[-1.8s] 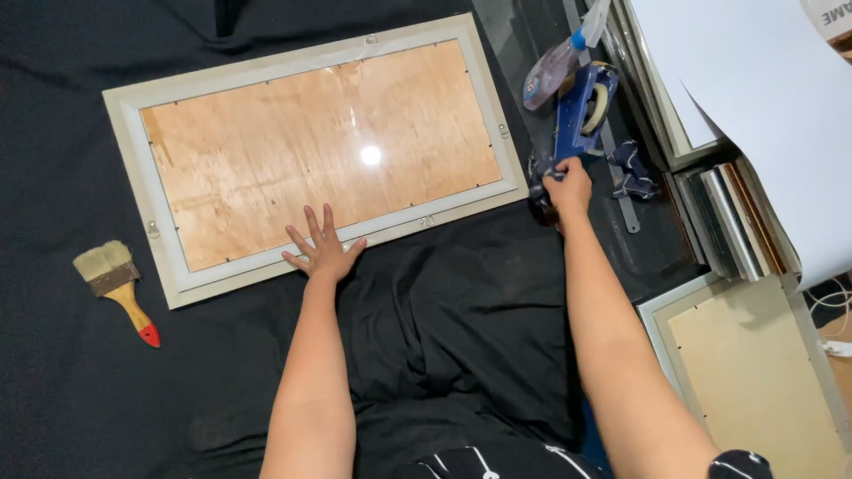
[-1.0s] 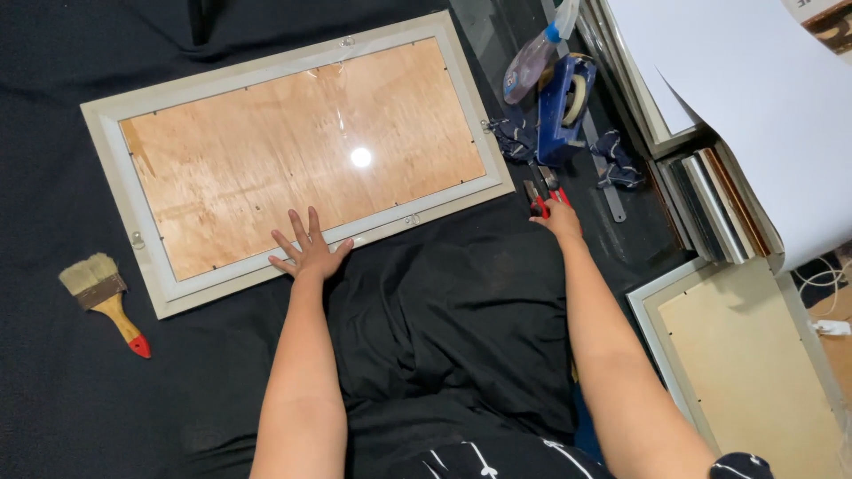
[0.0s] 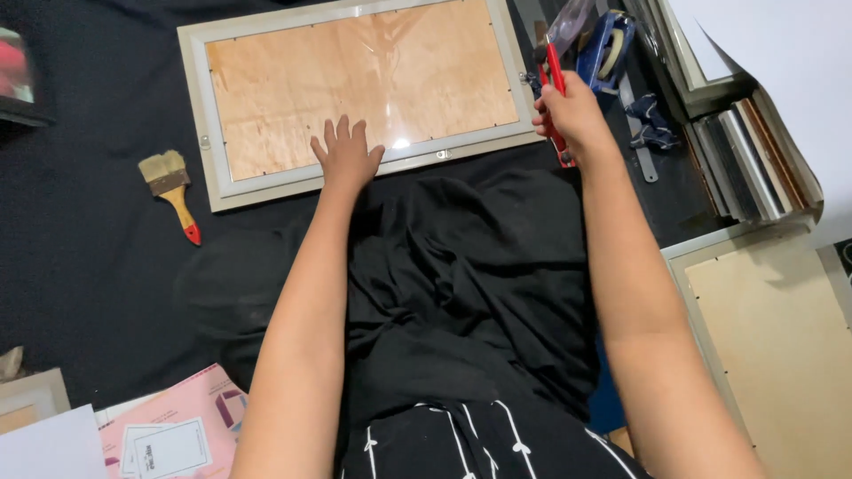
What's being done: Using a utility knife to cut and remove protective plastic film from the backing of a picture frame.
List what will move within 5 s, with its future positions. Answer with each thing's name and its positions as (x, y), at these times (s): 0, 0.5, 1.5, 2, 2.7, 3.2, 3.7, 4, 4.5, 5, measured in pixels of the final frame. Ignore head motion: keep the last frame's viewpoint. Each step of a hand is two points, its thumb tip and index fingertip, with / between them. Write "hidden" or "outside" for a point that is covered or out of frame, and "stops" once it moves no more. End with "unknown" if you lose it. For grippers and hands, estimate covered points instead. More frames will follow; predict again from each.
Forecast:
red utility knife with black knob: (554, 67) (499, 37) (494, 36) (486, 24) (487, 24) (487, 22) (487, 23) (487, 22) (488, 22) (491, 34)
left hand: (378, 151)/(359, 125) (388, 110)/(368, 89) (379, 148)/(364, 122) stops
right hand: (549, 90)/(543, 78) (499, 48)/(488, 45) (491, 41)/(498, 36) (486, 33)/(489, 14) (489, 34)/(490, 12) (488, 33)/(489, 12) (490, 33)/(491, 12) (489, 31)/(491, 11) (491, 33)/(492, 12) (493, 44)/(494, 25)

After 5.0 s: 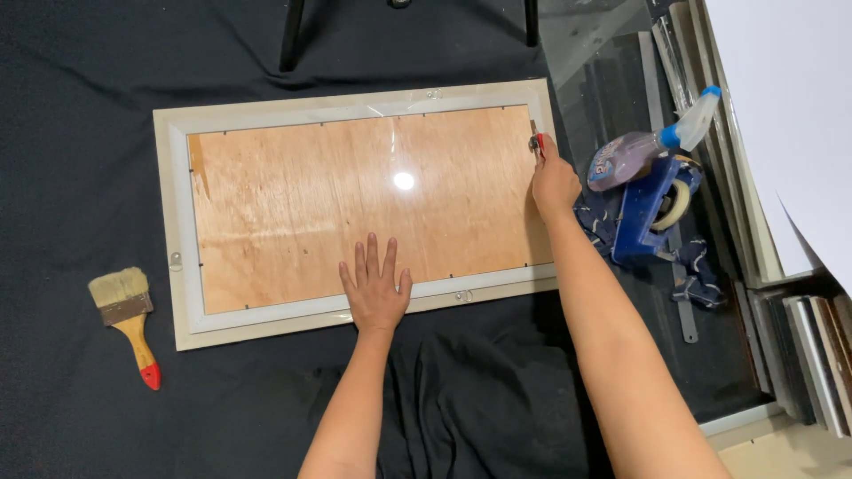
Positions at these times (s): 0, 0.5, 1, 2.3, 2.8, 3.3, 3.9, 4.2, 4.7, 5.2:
red utility knife with black knob: (539, 146) (550, 156) (535, 135) (542, 172) (544, 170) (542, 171) (543, 171) (543, 173) (544, 185) (552, 199)
left hand: (405, 269)/(394, 239) (451, 275)/(430, 227) stops
right hand: (541, 158)/(542, 137) (550, 167)/(554, 145) (535, 145)/(541, 122) (545, 187)/(549, 163) (545, 185)/(548, 160) (544, 185)/(547, 160) (545, 187)/(549, 161) (544, 187)/(549, 163) (546, 196)/(550, 175) (557, 213)/(559, 190)

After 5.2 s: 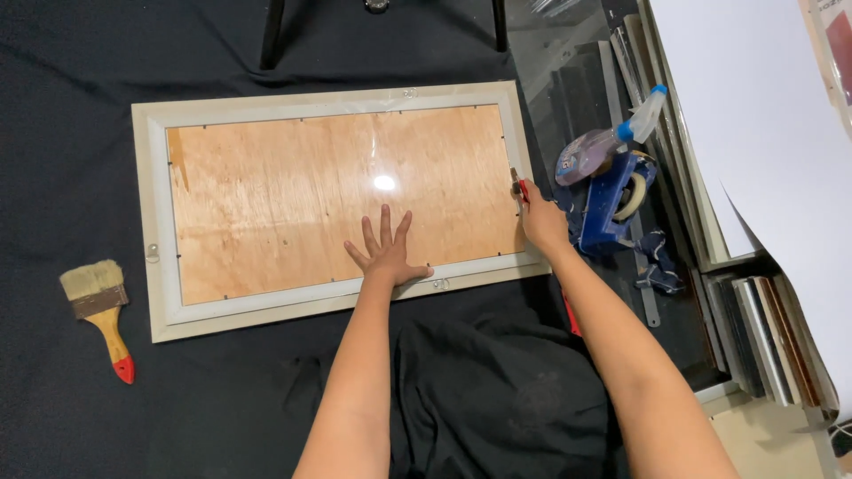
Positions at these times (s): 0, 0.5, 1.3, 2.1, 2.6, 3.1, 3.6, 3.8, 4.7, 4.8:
red utility knife with black knob: (522, 192) (528, 212) (532, 231) (536, 233) (533, 242) (534, 240) (540, 234) (535, 234) (538, 244) (539, 246)
right hand: (526, 204)/(527, 183) (532, 226)/(532, 204) (534, 245)/(535, 225) (540, 246)/(539, 223) (537, 257)/(540, 234) (539, 255)/(541, 233) (544, 249)/(547, 229) (539, 248)/(542, 227) (544, 257)/(545, 238) (545, 260)/(545, 241)

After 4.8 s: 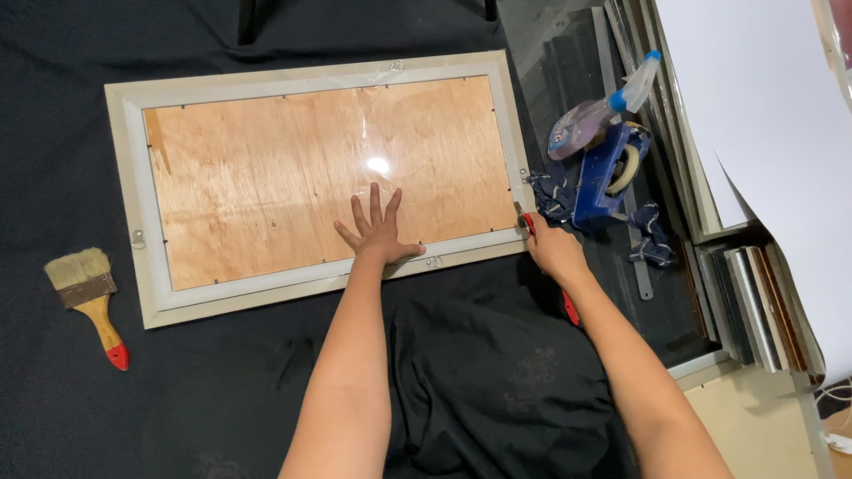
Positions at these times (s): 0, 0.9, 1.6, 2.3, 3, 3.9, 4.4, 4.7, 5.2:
red utility knife with black knob: (527, 224) (531, 233) (532, 238) (532, 239) (523, 208) (530, 237) (515, 228) (397, 260) (236, 275)
left hand: (423, 247)/(396, 191) (422, 247)/(396, 191) (422, 247)/(397, 191) (423, 248)/(396, 191) (422, 246)/(395, 191) (418, 242)/(392, 186) (348, 236)/(337, 218) (212, 238)/(200, 224) (124, 244)/(141, 241)
right hand: (533, 237)/(533, 219) (537, 247)/(536, 230) (537, 254)/(538, 236) (540, 254)/(541, 237) (527, 218)/(527, 198) (535, 252)/(535, 232) (510, 245)/(517, 225) (409, 271)/(403, 255) (248, 281)/(239, 268)

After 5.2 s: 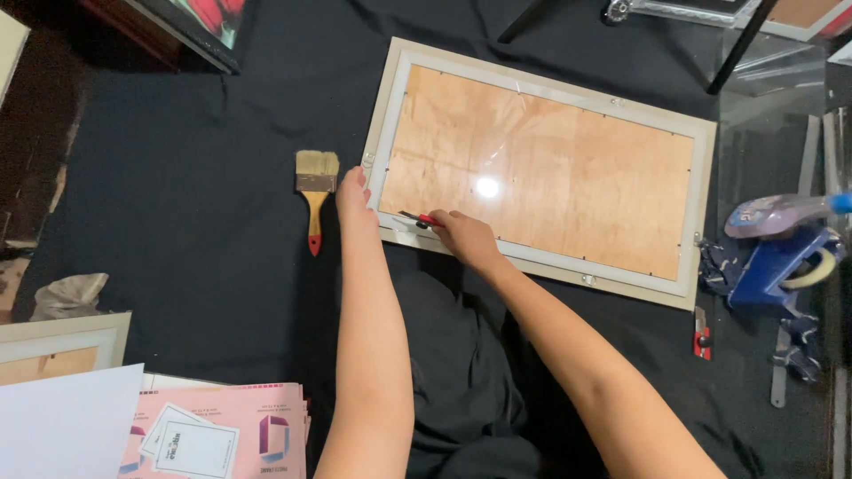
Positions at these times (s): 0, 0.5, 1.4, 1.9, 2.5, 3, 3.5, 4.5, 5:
red utility knife with black knob: (429, 221) (414, 212) (408, 212) (410, 212) (409, 214) (410, 215) (418, 216) (426, 219) (426, 216)
right hand: (437, 229)/(433, 217) (425, 220)/(418, 207) (420, 219)/(412, 207) (421, 219)/(416, 207) (420, 221)/(414, 209) (420, 222)/(415, 210) (429, 223)/(424, 212) (437, 224)/(433, 215) (436, 224)/(432, 213)

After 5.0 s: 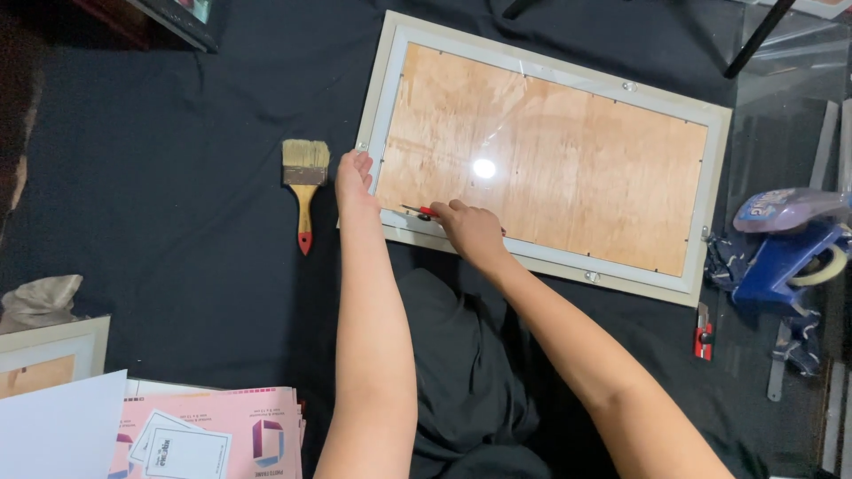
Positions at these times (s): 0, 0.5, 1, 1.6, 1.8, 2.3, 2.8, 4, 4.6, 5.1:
red utility knife with black knob: (430, 212) (401, 210) (439, 218) (440, 219) (437, 219) (436, 219) (447, 220) (446, 223) (466, 228) (446, 223)
right hand: (441, 220)/(436, 209) (414, 216)/(407, 206) (451, 226)/(443, 213) (454, 227)/(445, 215) (452, 226)/(442, 214) (451, 227)/(442, 215) (461, 227)/(454, 216) (461, 229)/(453, 218) (478, 234)/(472, 223) (459, 229)/(452, 219)

